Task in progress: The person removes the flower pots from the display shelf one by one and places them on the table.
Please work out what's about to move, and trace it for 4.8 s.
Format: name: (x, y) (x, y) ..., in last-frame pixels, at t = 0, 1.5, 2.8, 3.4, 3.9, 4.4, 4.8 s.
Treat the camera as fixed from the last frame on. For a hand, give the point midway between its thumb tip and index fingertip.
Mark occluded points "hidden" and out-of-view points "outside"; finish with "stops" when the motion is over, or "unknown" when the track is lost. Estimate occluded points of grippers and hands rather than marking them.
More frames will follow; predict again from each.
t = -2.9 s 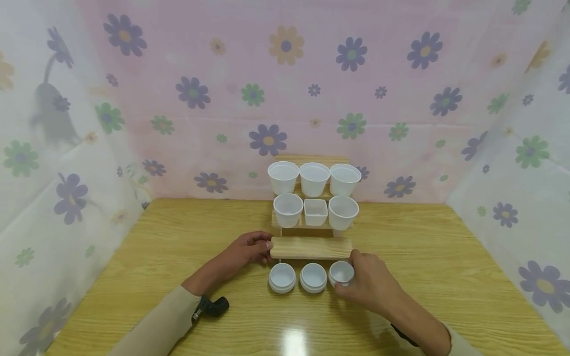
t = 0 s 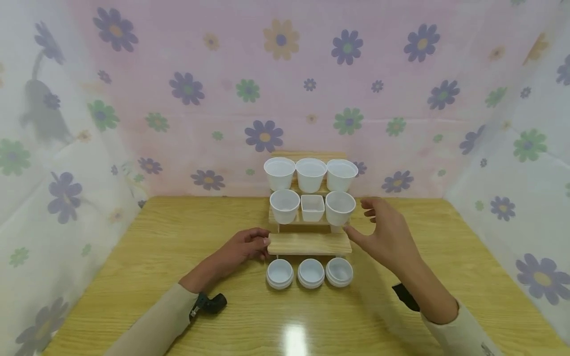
white round tapered pot: (339, 208) (339, 208) (345, 208) (350, 211) (354, 214) stops
right hand: (346, 215) (334, 205) (339, 205) (346, 209) (349, 213) stops

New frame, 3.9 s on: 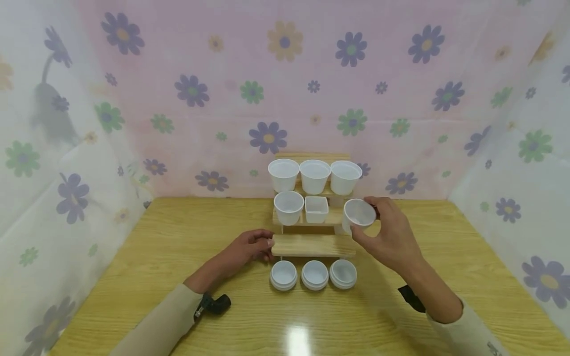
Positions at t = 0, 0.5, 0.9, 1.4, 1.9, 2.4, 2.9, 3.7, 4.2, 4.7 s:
white round tapered pot: (358, 216) (356, 219) (358, 220) (361, 225) (367, 232) (374, 240) (375, 250) (374, 264) (373, 270) (370, 272)
right hand: (353, 215) (352, 218) (352, 218) (355, 223) (360, 230) (365, 236) (366, 247) (363, 264) (361, 268) (355, 260)

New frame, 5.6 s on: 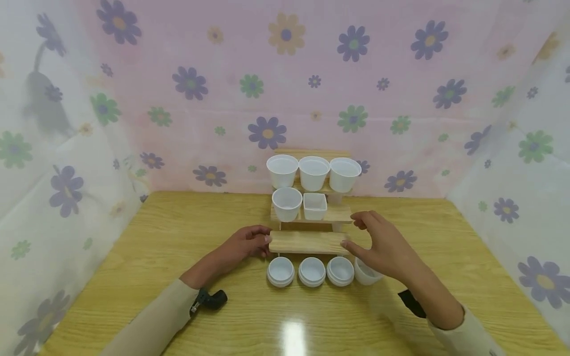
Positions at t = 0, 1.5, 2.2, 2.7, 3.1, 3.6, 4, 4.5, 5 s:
small white square pot: (314, 206) (314, 206) (315, 207) (314, 209) (314, 210) (319, 210) (323, 211) (331, 213) (343, 214)
right hand: (342, 230) (317, 206) (310, 208) (312, 206) (311, 208) (314, 209) (321, 209) (328, 212) (341, 214)

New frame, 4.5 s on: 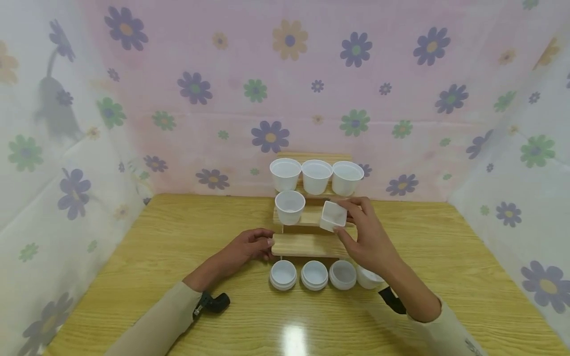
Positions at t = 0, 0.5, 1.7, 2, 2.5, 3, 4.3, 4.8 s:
small white square pot: (333, 217) (346, 218) (373, 228) (379, 229) (389, 232) (398, 247) (399, 272) (398, 273)
right hand: (330, 215) (343, 218) (371, 228) (376, 229) (385, 233) (393, 248) (393, 274) (392, 275)

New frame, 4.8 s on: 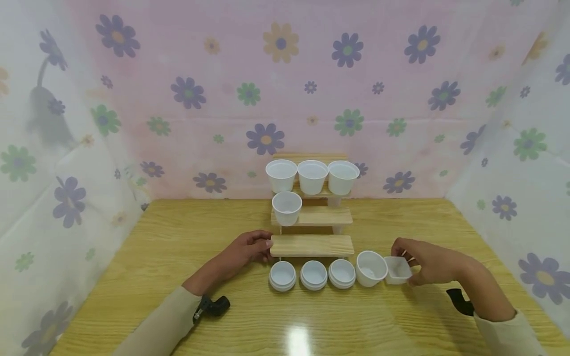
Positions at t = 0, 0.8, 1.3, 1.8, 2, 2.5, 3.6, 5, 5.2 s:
right hand: (391, 272) (378, 252) (370, 238) (357, 228) (353, 226) (340, 222) (328, 222) (305, 214) (302, 211)

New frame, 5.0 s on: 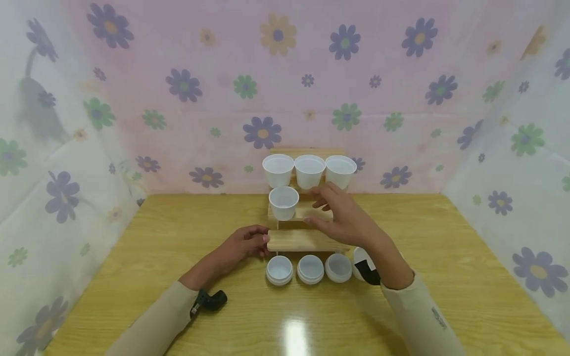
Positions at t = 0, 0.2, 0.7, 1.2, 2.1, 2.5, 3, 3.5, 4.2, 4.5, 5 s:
white round tapered pot: (283, 203) (283, 203) (283, 203) (283, 203) (283, 202) (284, 202) (287, 204) (287, 204) (288, 209) (291, 212) (297, 215)
right hand: (301, 208) (299, 206) (287, 203) (279, 202) (276, 201) (278, 200) (279, 202) (279, 203) (280, 207) (281, 211) (288, 215)

